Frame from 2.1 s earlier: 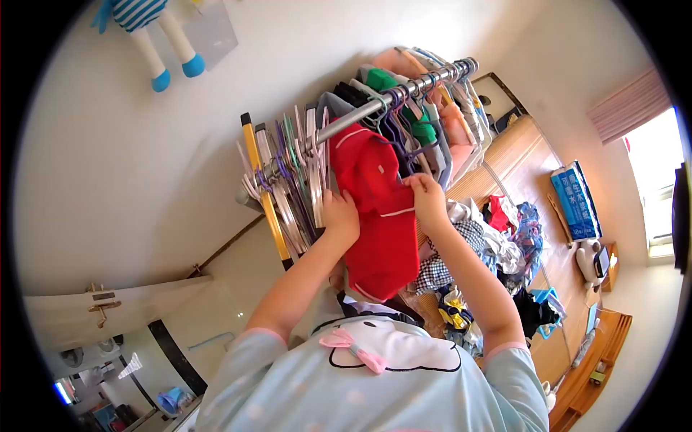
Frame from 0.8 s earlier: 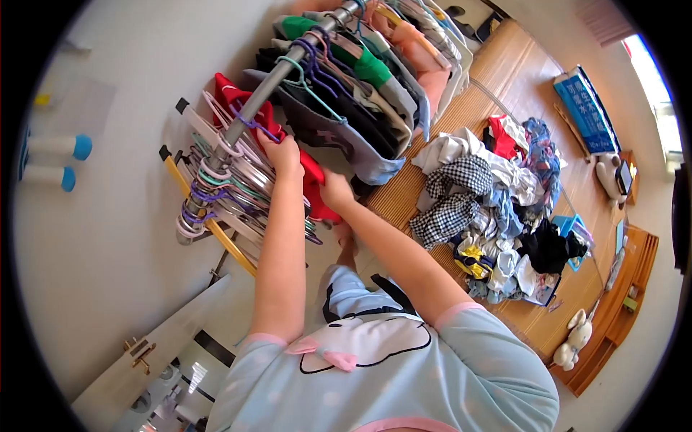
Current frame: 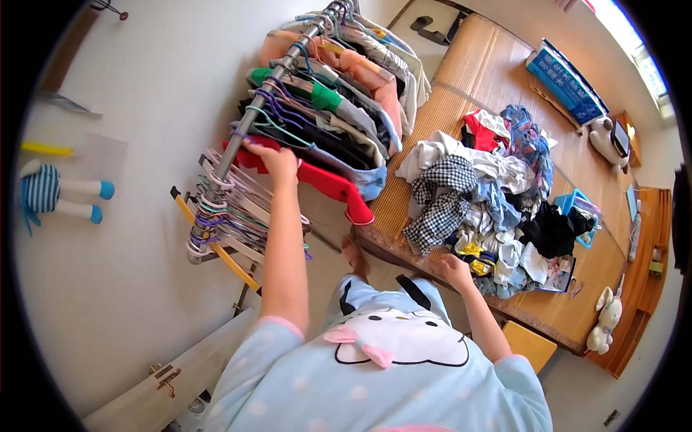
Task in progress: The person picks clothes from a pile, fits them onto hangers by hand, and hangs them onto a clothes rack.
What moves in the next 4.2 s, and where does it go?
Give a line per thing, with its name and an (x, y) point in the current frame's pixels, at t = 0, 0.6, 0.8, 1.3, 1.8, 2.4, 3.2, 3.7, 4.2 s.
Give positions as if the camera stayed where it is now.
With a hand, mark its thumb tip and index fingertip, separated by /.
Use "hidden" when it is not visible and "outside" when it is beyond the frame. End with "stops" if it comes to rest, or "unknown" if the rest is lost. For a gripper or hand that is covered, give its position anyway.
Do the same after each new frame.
light blue cartoon-print garment: (501, 283) (501, 283) (501, 283) (501, 283) (501, 283) (501, 283) (503, 274) (499, 227) (517, 220)
white garment: (519, 259) (519, 259) (519, 259) (519, 259) (552, 244) (547, 243) (493, 213) (486, 260) (486, 260)
left hand: (285, 146)/(244, 138) (366, 188)/(326, 183) (414, 244)/(393, 217) (424, 235)/(423, 223) (476, 243)/(473, 252) (504, 282)/(506, 266) (465, 251)/(468, 227) (508, 233)/(511, 230) (510, 237)/(523, 214)
right hand: (441, 262)/(442, 257) (449, 235)/(467, 229) (450, 195)/(474, 192) (485, 234)/(494, 222) (527, 247)/(530, 239) (559, 271)/(545, 240) (498, 275)/(509, 284) (510, 280)/(512, 264) (566, 254)/(570, 241)

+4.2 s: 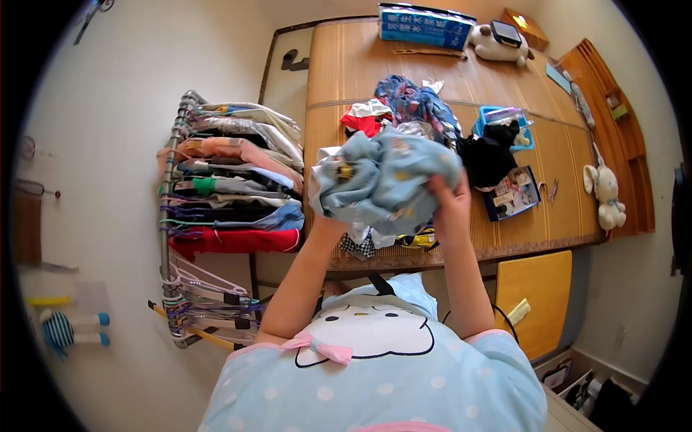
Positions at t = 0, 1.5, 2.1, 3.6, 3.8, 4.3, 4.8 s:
light blue cartoon-print garment: (384, 181) (381, 205) (359, 131) (390, 190) (388, 212) (376, 198) (423, 203)
left hand: (366, 203)/(361, 176) (333, 184)/(329, 163) (212, 102)/(211, 79) (305, 253)/(314, 234) (332, 286)/(337, 282) (357, 258)/(357, 253) (356, 194)/(353, 186)
right hand: (435, 177)/(439, 161) (429, 161)/(424, 143) (539, 76)/(532, 60) (501, 242)/(493, 233) (456, 276)/(451, 271) (389, 177)/(406, 171) (501, 214)/(465, 186)

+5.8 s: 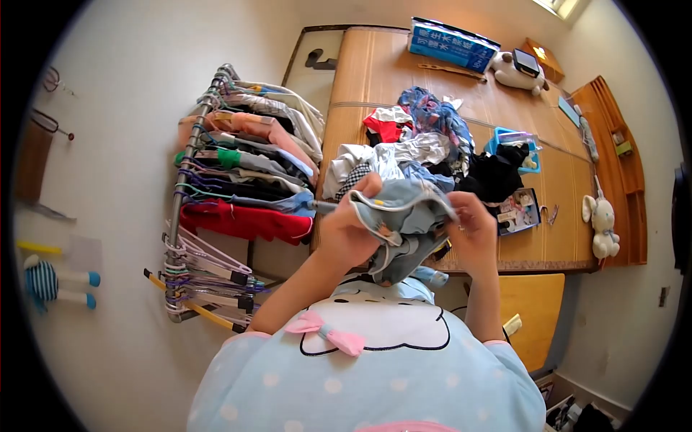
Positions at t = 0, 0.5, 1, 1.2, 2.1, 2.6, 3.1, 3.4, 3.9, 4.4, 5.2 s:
light blue cartoon-print garment: (402, 221) (403, 231) (372, 243) (367, 237) (338, 228) (294, 279) (264, 310) (261, 304) (269, 275) (293, 200) (297, 207)
pale pink plastic hanger: hidden hidden hidden hidden hidden (180, 266) (191, 252) (191, 258) (244, 190) (386, 192) (364, 194)
left hand: (371, 211)/(369, 194) (362, 214)/(364, 206) (308, 185)/(333, 194) (300, 189)/(318, 193) (264, 223)/(256, 194) (266, 284)/(268, 275) (292, 307)/(281, 286) (288, 307)/(278, 285) (268, 266)/(259, 244) (264, 166)/(265, 152) (312, 150)/(309, 138)
right hand: (445, 221)/(445, 198) (451, 187)/(429, 187) (423, 279)/(406, 228) (439, 247)/(431, 224) (429, 211)/(409, 191) (345, 288)/(359, 274) (230, 265)/(230, 262) (217, 247)/(222, 249) (354, 165)/(359, 182) (497, 229)/(486, 249) (440, 222)/(426, 240)

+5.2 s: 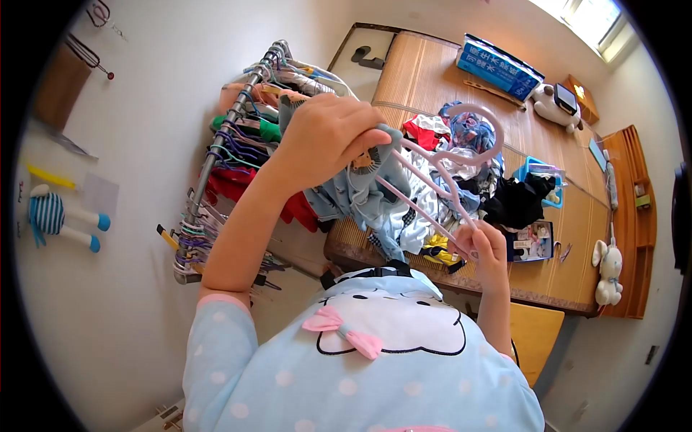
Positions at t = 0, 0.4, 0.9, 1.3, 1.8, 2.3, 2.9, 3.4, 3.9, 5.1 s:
red shirt on purple hanger: (235, 186) (235, 186) (235, 186) (235, 186) (235, 186) (235, 186) (235, 186) (250, 179) (304, 178) (281, 123)
light blue cartoon-print garment: (355, 186) (363, 183) (372, 180) (405, 183) (397, 170) (340, 218) (254, 206) (263, 203) (258, 179) (259, 145)
pale pink plastic hanger: (432, 184) (460, 184) (389, 139) (429, 140) (394, 119) (308, 200) (207, 188) (223, 179) (238, 137) (250, 111)
bunch of assorted shirts on hangers: (276, 108) (276, 108) (276, 108) (276, 108) (276, 108) (276, 108) (276, 108) (268, 119) (282, 106) (288, 95)
left hand: (384, 134)/(379, 123) (393, 129)/(409, 120) (328, 123)/(337, 97) (376, 146)/(387, 122) (344, 119)/(320, 88) (242, 216)/(232, 209) (237, 228)/(231, 236) (241, 167)/(228, 179) (264, 137)/(252, 134) (286, 118)/(252, 133)
right hand: (478, 229)/(460, 245) (409, 198)/(414, 167) (481, 201)/(479, 178) (490, 196)/(490, 154) (466, 156)/(469, 141) (399, 229)/(401, 216) (241, 204)/(244, 197) (248, 185)/(249, 154) (272, 144)/(264, 133) (297, 132)/(292, 111)

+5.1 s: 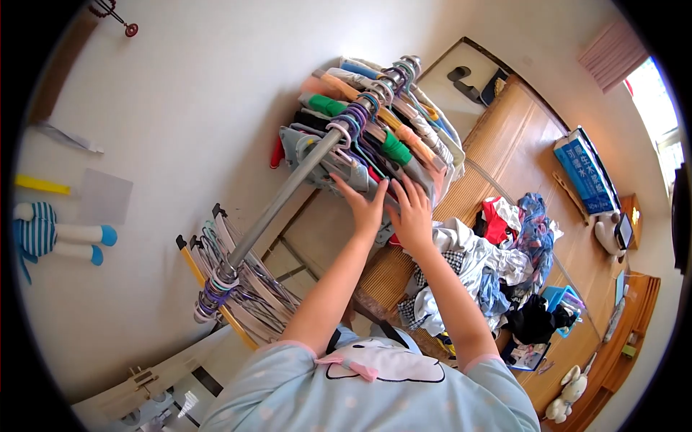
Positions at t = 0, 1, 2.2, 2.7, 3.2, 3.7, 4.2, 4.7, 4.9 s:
red shirt on purple hanger: (373, 174) (403, 230) stops
light blue cartoon-print garment: (330, 171) (342, 187) stops
white garment: (454, 283) (458, 282) (471, 343) (440, 360) (333, 348) (305, 353) (299, 347) (323, 355) (311, 350)
mint green wire hangers: hidden hidden hidden hidden (237, 309) (209, 274) (232, 298) (237, 275) (226, 257)
white clip hangers with black tips: (247, 259) (247, 259) (247, 259) (247, 259) (247, 259) (247, 259) (249, 243) (264, 230) (283, 227)
left hand: (386, 181)/(332, 172) (392, 333)/(399, 325) (443, 383)/(468, 360) (402, 359)/(405, 348) (366, 387)/(384, 379) (339, 372)/(354, 362) (325, 366)/(339, 357) (308, 363)/(318, 353) (292, 354)/(300, 345)
right hand: (392, 206)/(398, 180) (430, 288)/(447, 286) (517, 358)/(525, 312) (480, 382)/(494, 365) (311, 328)/(302, 312) (232, 291)/(235, 285) (236, 296)/(238, 287) (242, 268)/(250, 266) (239, 279)/(244, 272)

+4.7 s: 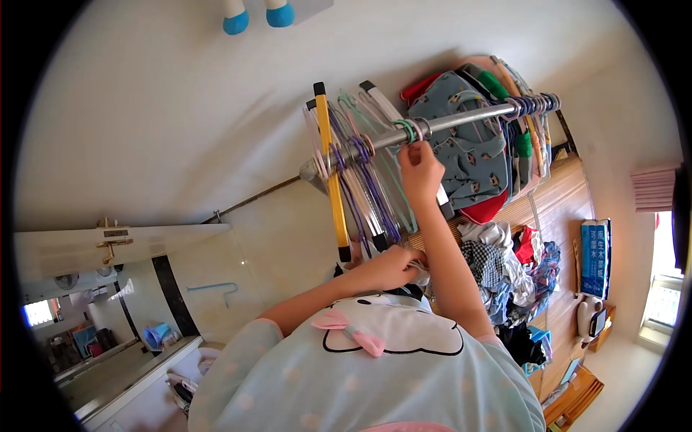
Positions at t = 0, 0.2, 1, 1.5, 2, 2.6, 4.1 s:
white garment: (416, 272) (411, 261) (401, 240) (426, 259) (518, 329) (527, 347) (534, 324)
thin pink wire hanger: (370, 162) (370, 162) (397, 150) (483, 271) (532, 355) (558, 368) (554, 306)
mint green wire hangers: (387, 151) (400, 128) (421, 160) stops
white clip hangers with black tips: (405, 135) (427, 142) stops
left hand: (415, 270)/(427, 264) (406, 254)/(418, 248) (395, 233)/(408, 214) (432, 296)/(447, 287) (508, 327)/(519, 326) (532, 358)/(549, 348) (549, 294)/(576, 301)
right hand: (404, 147)/(411, 150) (398, 153)/(411, 150) (421, 131)/(423, 126) (532, 275)/(533, 270) (568, 394)/(570, 393) (584, 374)/(587, 370) (549, 354)/(555, 342)

